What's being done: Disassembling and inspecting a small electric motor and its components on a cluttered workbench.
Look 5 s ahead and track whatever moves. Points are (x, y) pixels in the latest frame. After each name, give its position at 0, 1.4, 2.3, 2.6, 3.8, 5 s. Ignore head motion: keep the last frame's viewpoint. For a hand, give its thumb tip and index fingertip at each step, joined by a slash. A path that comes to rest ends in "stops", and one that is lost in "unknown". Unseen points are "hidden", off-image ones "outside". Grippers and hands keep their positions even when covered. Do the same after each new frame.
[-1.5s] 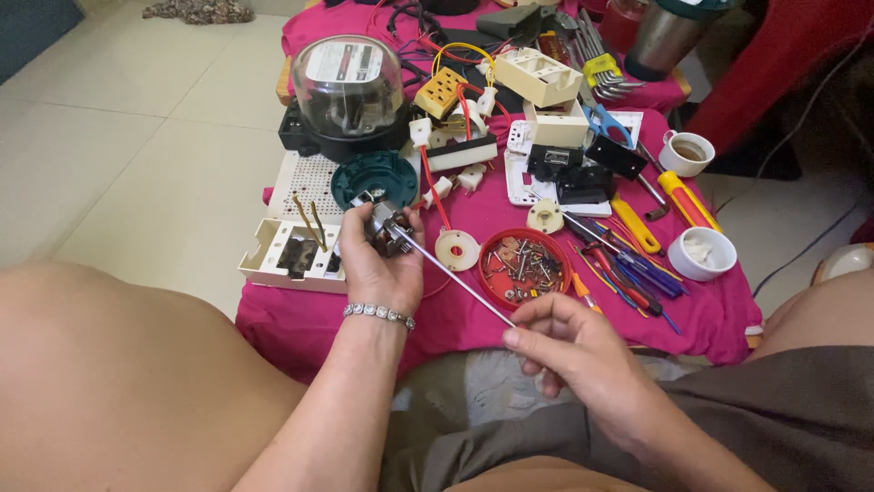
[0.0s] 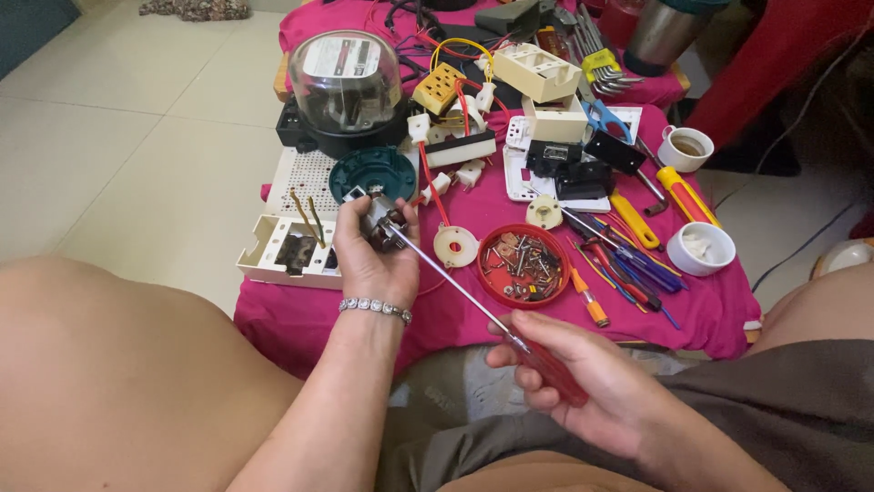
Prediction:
right hand: (514, 319)/(511, 326) (518, 311)/(503, 312) (505, 325)/(507, 318) (511, 320)/(503, 320) (512, 321)/(507, 317) (503, 336)/(509, 317)

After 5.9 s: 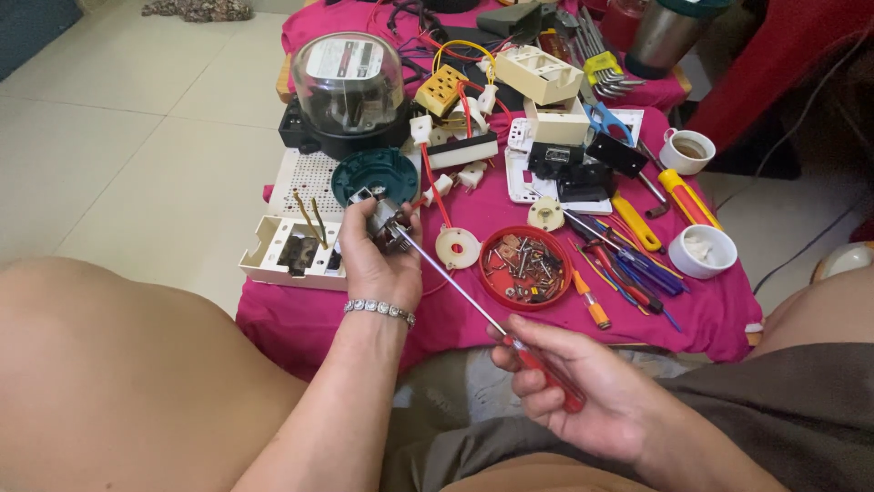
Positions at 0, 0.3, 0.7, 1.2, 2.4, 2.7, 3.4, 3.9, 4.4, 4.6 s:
left hand: (374, 200)/(375, 205) (371, 199)/(372, 205) (372, 200)/(373, 206) (372, 200)/(371, 205) (377, 197)/(367, 203) (380, 198)/(367, 203) (375, 194)/(361, 200) (373, 196)/(360, 199) (378, 191)/(353, 196) (385, 192)/(361, 185)
right hand: (512, 322)/(512, 339) (503, 333)/(509, 321) (515, 318)/(511, 331) (514, 320)/(505, 321) (510, 319)/(497, 315) (518, 315)/(511, 345) (504, 323)/(486, 314) (499, 337)/(492, 316) (508, 324)/(493, 308) (508, 336)/(502, 305)

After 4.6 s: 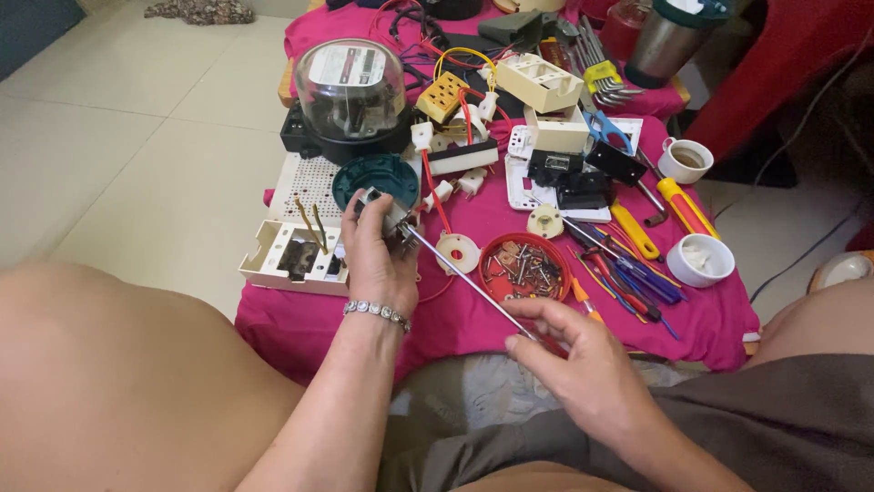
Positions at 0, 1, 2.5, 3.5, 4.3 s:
long red-handled screwdriver: (501, 312) (496, 316) (489, 319) (485, 319) (487, 310)
left hand: (387, 198)/(364, 190) (388, 205)/(376, 208) (389, 199)/(373, 205) stops
right hand: (508, 342)/(502, 311) (506, 347)/(495, 319) (502, 345)/(480, 310) (499, 328)/(469, 309) (503, 325)/(479, 301)

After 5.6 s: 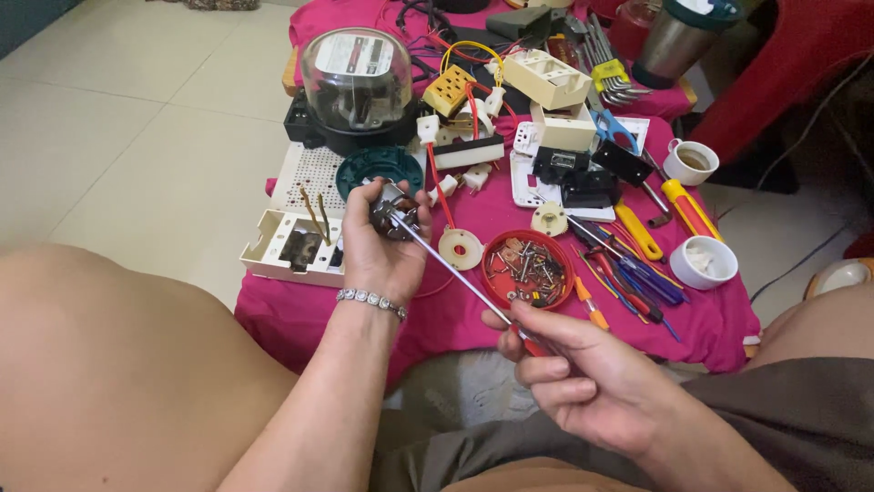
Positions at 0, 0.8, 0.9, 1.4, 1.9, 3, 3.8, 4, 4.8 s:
small metal electric motor: (395, 213) (396, 214) (397, 216) (402, 219) (407, 211) (409, 195) (403, 215) (399, 214) (392, 212)
long red-handled screwdriver: (489, 303) (487, 305) (484, 306) (492, 309) (495, 306) (522, 291) (504, 300) (503, 299) (496, 288)
left hand: (380, 181)/(383, 186) (381, 181)/(387, 190) (379, 182)/(388, 190) (388, 184)/(400, 195) (387, 181)/(395, 189) (370, 180)/(396, 175) (390, 177)/(388, 189) stops
right hand: (520, 306)/(511, 329) (521, 304)/(473, 309) (514, 304)/(467, 313) (511, 321)/(481, 300) (512, 322)/(488, 294) (525, 309)/(511, 276) (511, 325)/(496, 289) stops

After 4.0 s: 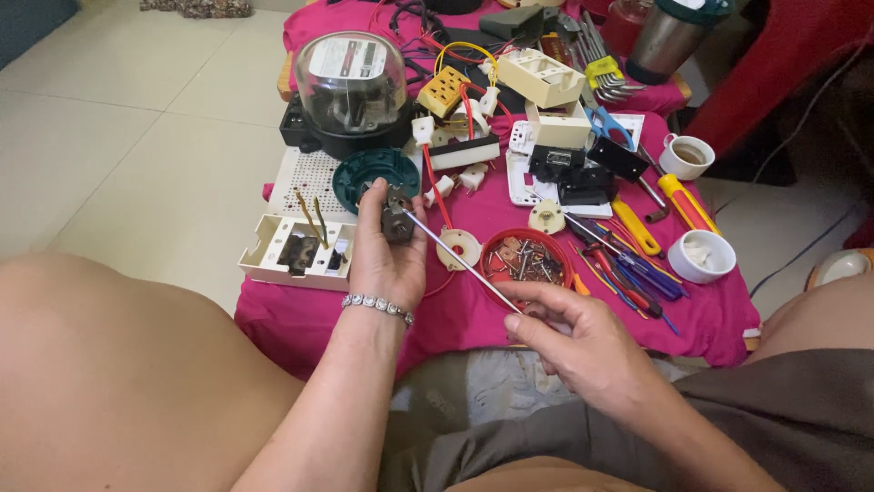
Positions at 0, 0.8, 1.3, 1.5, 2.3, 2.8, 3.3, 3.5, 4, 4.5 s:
small metal electric motor: (396, 215) (389, 212) (399, 213) (401, 212) (402, 219) (403, 219) (398, 222) (393, 221) (405, 215) (416, 215)
long red-handled screwdriver: (501, 297) (482, 284) (475, 277) (477, 276) (483, 274) (486, 284) (499, 289) (521, 285) (617, 228) (584, 239)
left hand: (380, 181)/(382, 190) (365, 178)/(383, 193) (380, 179)/(391, 193) (382, 180)/(397, 192) (397, 179)/(382, 196) (401, 180)/(381, 195) (387, 178)/(385, 194) (374, 180)/(386, 197) (379, 186)/(390, 195) (393, 179)/(400, 200)
right hand: (509, 322)/(494, 287) (510, 322)/(496, 281) (504, 319)/(492, 279) (505, 318)/(494, 279) (509, 324)/(487, 282) (508, 328)/(487, 285) (509, 324)/(488, 285) (515, 317)/(491, 278) (592, 231)/(586, 212) (587, 253)/(585, 227)

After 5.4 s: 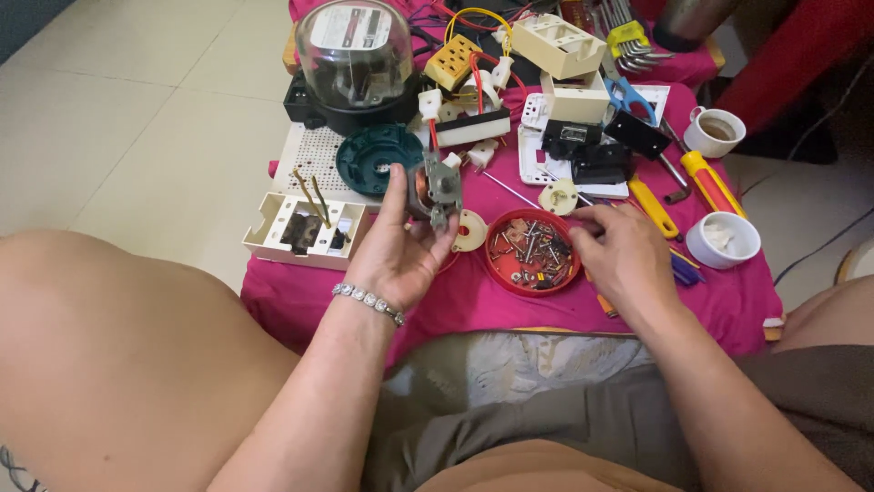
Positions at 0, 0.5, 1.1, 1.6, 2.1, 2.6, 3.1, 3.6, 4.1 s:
small metal electric motor: (436, 190) (386, 165) (394, 179) (404, 180) (424, 192) (440, 227) (446, 236) stops
long red-handled screwdriver: (544, 209) (551, 254) stops
round cream plastic cover with center hole: (467, 230) (467, 230) (467, 230) (462, 227) (499, 192) (463, 211) stops
left hand: (395, 162)/(429, 190) (381, 151)/(379, 165) (430, 196)/(379, 168) (432, 204)/(384, 168) (453, 224)/(414, 172) (461, 242)/(444, 198) (465, 246)/(448, 205) (481, 245)/(453, 203) (479, 248)/(445, 186)
right hand: (575, 232)/(574, 216) (568, 246)/(569, 227) (551, 215)/(556, 200) (445, 255)/(469, 215) (478, 224)/(508, 169) (448, 248)/(471, 177) (450, 253)/(476, 189) (463, 236)/(472, 187) (473, 236)/(459, 190)

